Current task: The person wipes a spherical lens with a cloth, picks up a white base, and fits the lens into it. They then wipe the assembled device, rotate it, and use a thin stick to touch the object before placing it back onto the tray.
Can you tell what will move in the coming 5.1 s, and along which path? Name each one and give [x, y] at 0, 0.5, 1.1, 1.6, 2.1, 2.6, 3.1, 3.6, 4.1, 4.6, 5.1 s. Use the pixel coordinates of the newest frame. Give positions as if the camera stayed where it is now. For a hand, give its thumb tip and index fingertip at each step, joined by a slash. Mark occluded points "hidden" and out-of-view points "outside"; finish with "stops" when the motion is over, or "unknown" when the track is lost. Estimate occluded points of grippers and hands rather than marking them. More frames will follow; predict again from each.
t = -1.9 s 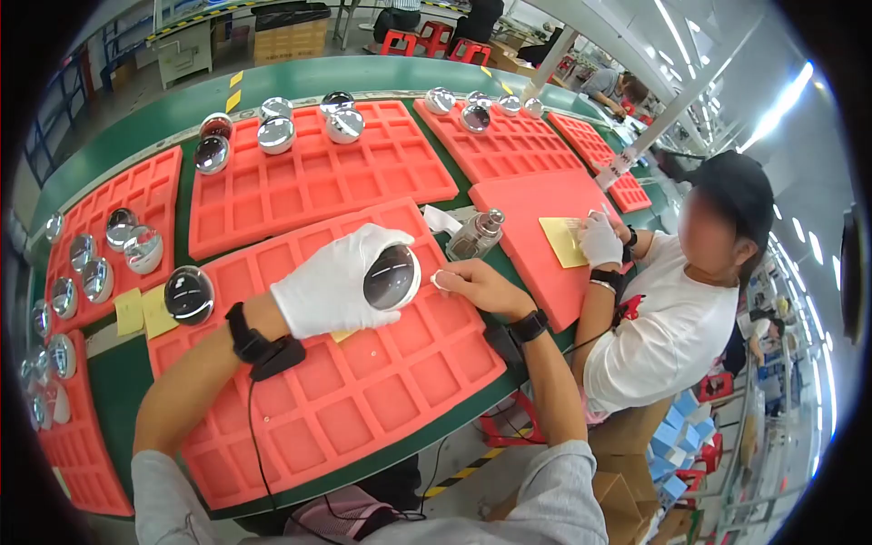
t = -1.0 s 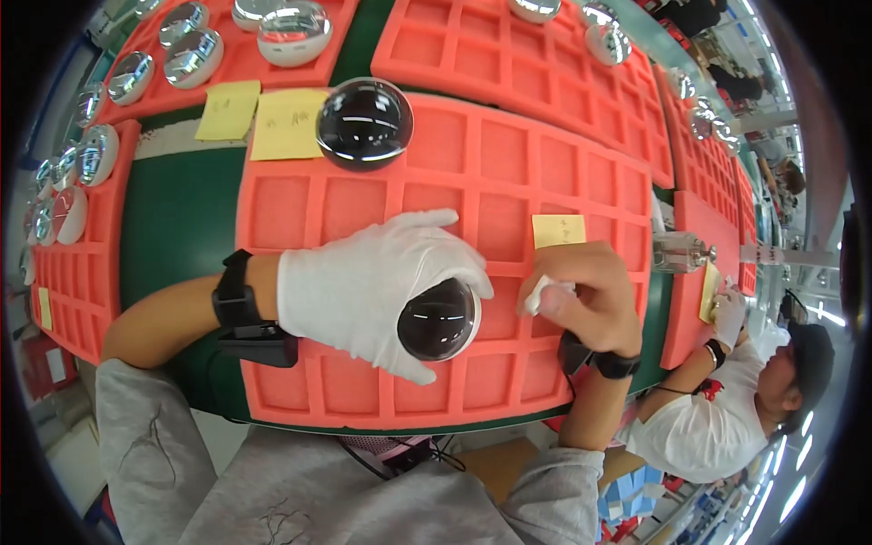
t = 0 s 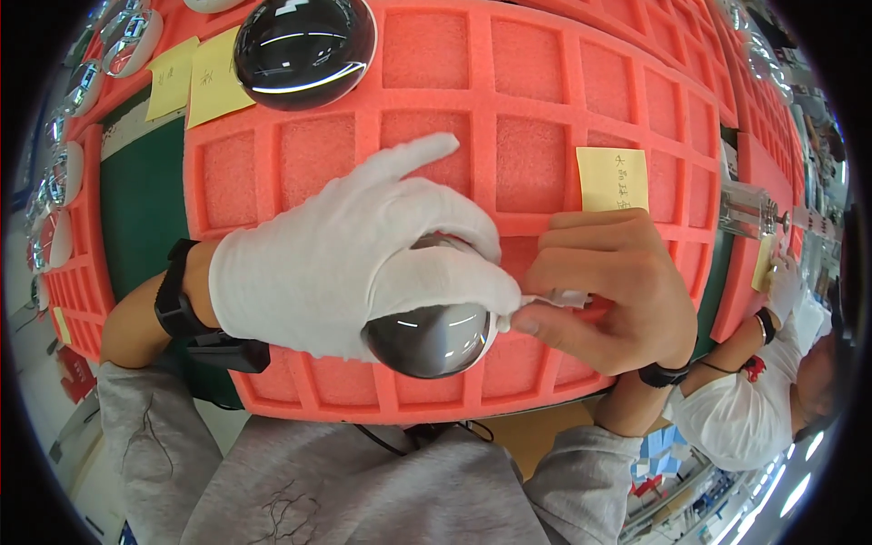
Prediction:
glass sphere with white base: [431, 324] [424, 316] [417, 312] [415, 313] [423, 311] [433, 310] [437, 309] [451, 316] [445, 320] [444, 320] [447, 311]
white wiping cloth: [545, 301] [528, 304] [509, 305] [492, 335] [530, 285] [524, 270] [502, 338] [541, 287] [525, 315] [454, 371] [546, 260]
left hand: [415, 345]/[498, 284] [411, 349]/[487, 274] [410, 350]/[485, 273] [403, 356]/[475, 271] [420, 336]/[479, 266] [426, 330]/[487, 259] [422, 334]/[485, 263] [451, 311]/[485, 253] [440, 319]/[464, 261] [437, 315]/[461, 261] [443, 326]/[467, 251]
right hand: [516, 324]/[542, 300] [507, 323]/[526, 302] [494, 331]/[524, 302] [486, 337]/[518, 314] [497, 300]/[538, 288] [497, 295]/[549, 293] [506, 331]/[541, 331] [501, 311]/[562, 297] [496, 336]/[550, 352] [475, 368]/[508, 380] [549, 265]/[574, 285]

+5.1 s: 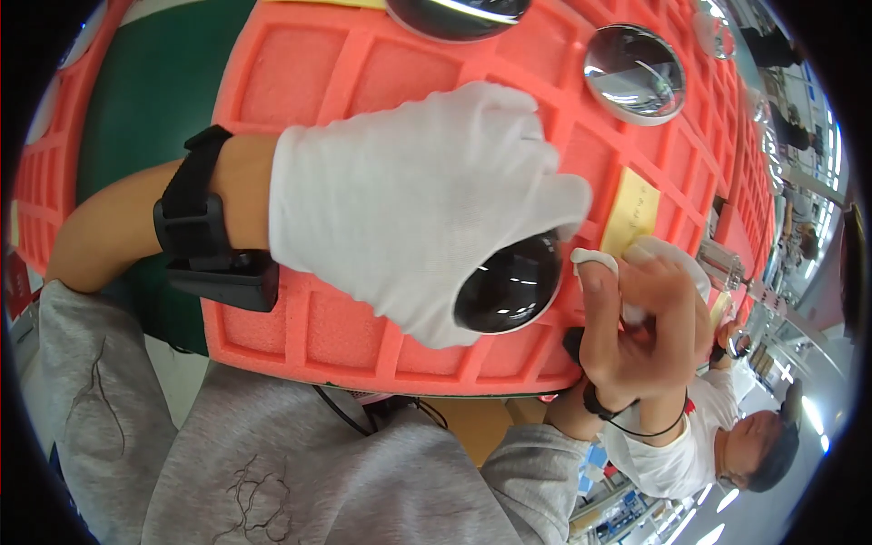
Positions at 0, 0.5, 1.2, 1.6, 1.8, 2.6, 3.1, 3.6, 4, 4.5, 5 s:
glass sphere with white base: [510, 282] [494, 280] [497, 289] [497, 289] [497, 289] [497, 289] [497, 289] [497, 289] [482, 287] [490, 280] [496, 288]
white wiping cloth: [594, 259] [587, 192] [584, 161] [586, 195] [604, 210] [603, 223] [623, 240] [642, 236] [700, 260] [733, 271] [729, 279]
thin wooden stick: hidden hidden [580, 158] [611, 194] stops
left hand: [473, 298]/[529, 233] [439, 286]/[522, 247] [523, 145]/[522, 125] [555, 183]/[573, 147] [547, 188]/[570, 150] [564, 235]/[618, 190] [615, 214]/[600, 192] [653, 180]/[623, 160] [466, 321]/[529, 228] [444, 309]/[524, 234] [468, 317]/[558, 263]
right hand: [591, 263]/[618, 284] [609, 215]/[611, 190] [599, 208]/[629, 185] [584, 232]/[602, 202] [618, 223]/[636, 197] [616, 210]/[629, 185] [653, 213]/[655, 192] [671, 274]/[665, 214] [741, 290]/[733, 254] [732, 296]/[747, 276] [730, 303]/[745, 281]

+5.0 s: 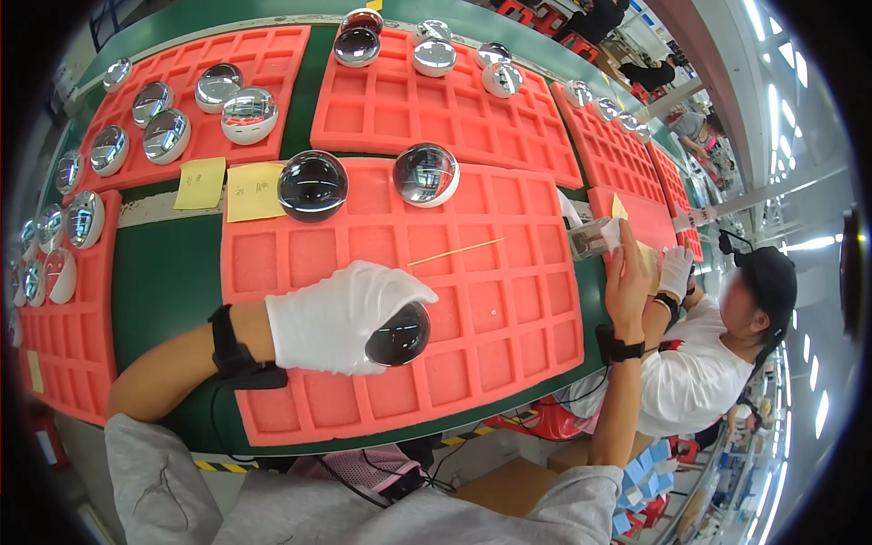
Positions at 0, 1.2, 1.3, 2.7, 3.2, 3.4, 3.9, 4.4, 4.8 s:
glass sphere with white base: [396, 332] [415, 327] [415, 323] hidden [369, 308] [358, 321] [344, 296] [357, 272] [416, 290]
white wiping cloth: [612, 234] [536, 281] [528, 286] [356, 336] [383, 323] [360, 328] [370, 312] [369, 326] [373, 314]
left hand: [395, 361]/[425, 302] [432, 367]/[437, 318] [431, 361]/[435, 317] [356, 259]/[408, 286] [359, 242]/[407, 280] [350, 274]/[385, 279] [363, 332]/[349, 246] [340, 220]/[389, 244] [365, 249]/[414, 264]
right hand: [625, 248]/[627, 224] [553, 293]/[538, 264] [535, 301]/[529, 270] [320, 391]/[350, 290] [485, 236]/[462, 192] [353, 374]/[370, 256] [330, 399]/[381, 249] [322, 394]/[382, 277] [331, 371]/[358, 281]

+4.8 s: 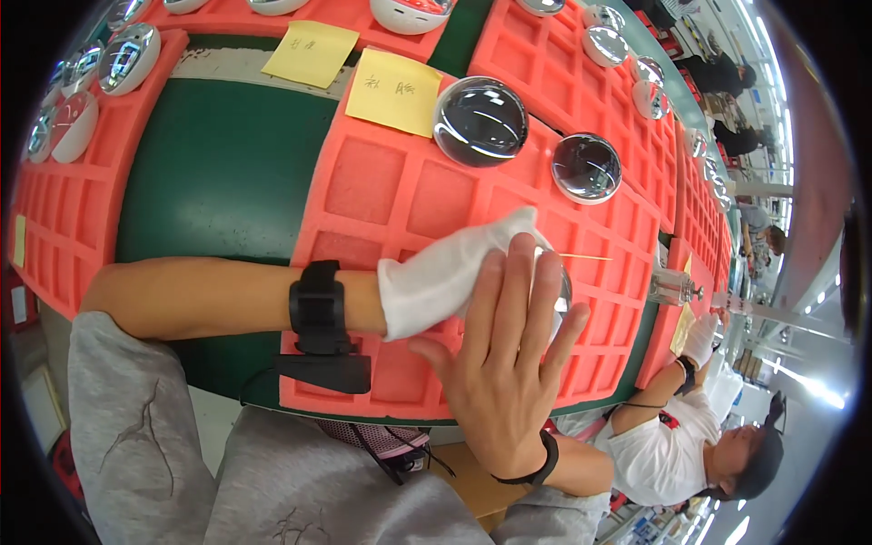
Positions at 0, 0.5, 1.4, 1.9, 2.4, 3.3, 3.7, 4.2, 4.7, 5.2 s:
glass sphere with white base: [548, 289] [510, 294] [519, 271] [512, 284] [521, 270] [480, 289] [444, 277] [437, 266] [474, 294] [478, 296]
white wiping cloth: [494, 298] [522, 287] [472, 305] [474, 303] [477, 301] [534, 285] stops
glass sphere with white base: [586, 169] [586, 169] [586, 169] [586, 169] [586, 169] [586, 169] [572, 155] [562, 156] [583, 169] [647, 224]
left hand: [509, 220]/[542, 255] [512, 203]/[541, 259] [510, 236]/[548, 247] [523, 239]/[539, 253] [534, 276]/[541, 240] [497, 211]/[513, 275] [459, 186]/[480, 275] [458, 182]/[470, 260] [503, 214]/[507, 305] [500, 222]/[510, 307]
right hand: [408, 338]/[507, 261] [449, 367]/[539, 228] [422, 363]/[498, 259] [510, 373]/[540, 241] [405, 374]/[526, 260] [604, 250]/[653, 180] [535, 195]/[606, 124] [538, 196]/[574, 133] [558, 207]/[601, 146] [607, 241]/[691, 203]

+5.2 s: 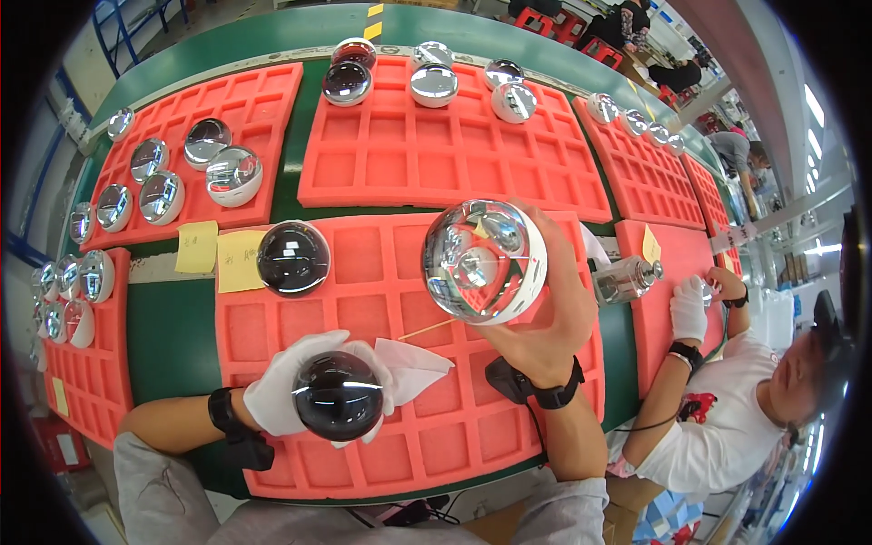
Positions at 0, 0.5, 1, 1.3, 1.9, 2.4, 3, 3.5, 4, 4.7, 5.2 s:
glass sphere with white base: [338, 395] [337, 393] [345, 394] [360, 382] [364, 397] [411, 446] [394, 458] [344, 457] [363, 465] [369, 463] [365, 469]
glass sphere with white base: [484, 262] [481, 285] [450, 263] [431, 238] [443, 232] [393, 235] stops
glass sphere with white base: [293, 258] [293, 258] [293, 258] [293, 258] [293, 258] [293, 258] [315, 271] [415, 382] [390, 286] [294, 252] [289, 257]
left hand: [337, 330]/[381, 395] [333, 321]/[378, 389] [339, 326]/[385, 391] [350, 348]/[384, 351] [357, 387]/[379, 346] [415, 399]/[451, 412] [409, 427]/[429, 444] [385, 421]/[388, 471] [400, 428]/[403, 463] [412, 430]/[391, 452] [398, 439]/[411, 467]
right hand: [459, 298]/[525, 205] [459, 310]/[539, 232] [439, 308]/[479, 214] [428, 283]/[442, 208] [442, 276]/[459, 201] [344, 302]/[324, 192] [340, 294]/[358, 167] [419, 377]/[464, 341] [411, 316]/[410, 188] [314, 293]/[291, 188] [416, 266]/[384, 154]

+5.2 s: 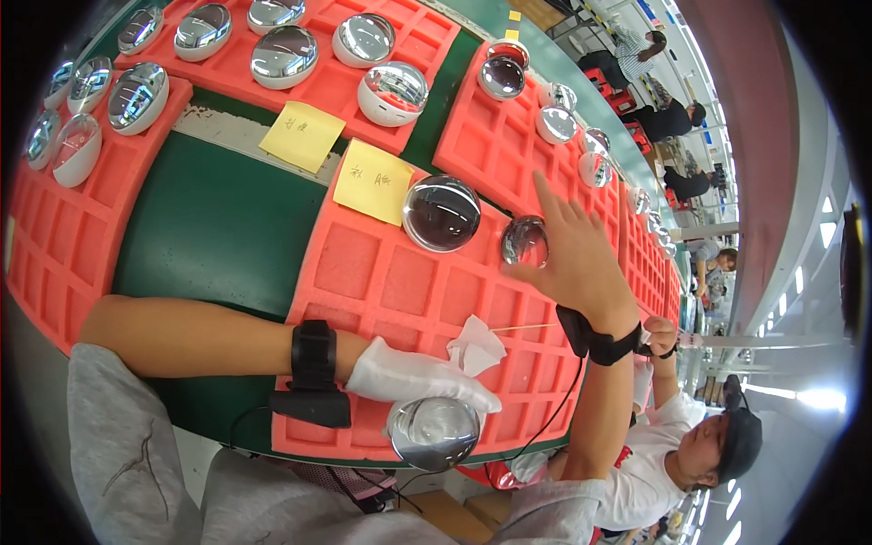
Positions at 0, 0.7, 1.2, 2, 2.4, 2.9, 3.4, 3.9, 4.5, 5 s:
glass sphere with white base: [435, 431] [433, 433] [422, 438] [422, 418] [421, 416] [414, 415] [464, 461] [436, 472] [400, 460] [395, 459]
glass sphere with white base: [526, 243] [507, 295] [478, 294] [470, 300] [471, 299] [461, 297] [477, 319] [366, 255] [349, 242] [361, 258]
left hand: [490, 405]/[478, 432] [461, 416]/[490, 427] [468, 417]/[455, 441] [471, 384]/[456, 428] [475, 379]/[451, 423] [464, 384]/[450, 429] [486, 449]/[483, 447] [482, 451]/[472, 467] [428, 459]/[431, 471] [432, 450]/[427, 470]
right hand: [513, 265]/[539, 171] [494, 333]/[540, 253] [464, 336]/[501, 245] [484, 344]/[517, 272] [461, 343]/[497, 271] [443, 337]/[479, 265] [459, 351]/[501, 277] [348, 298]/[402, 222] [325, 285]/[380, 206] [426, 328]/[455, 274]

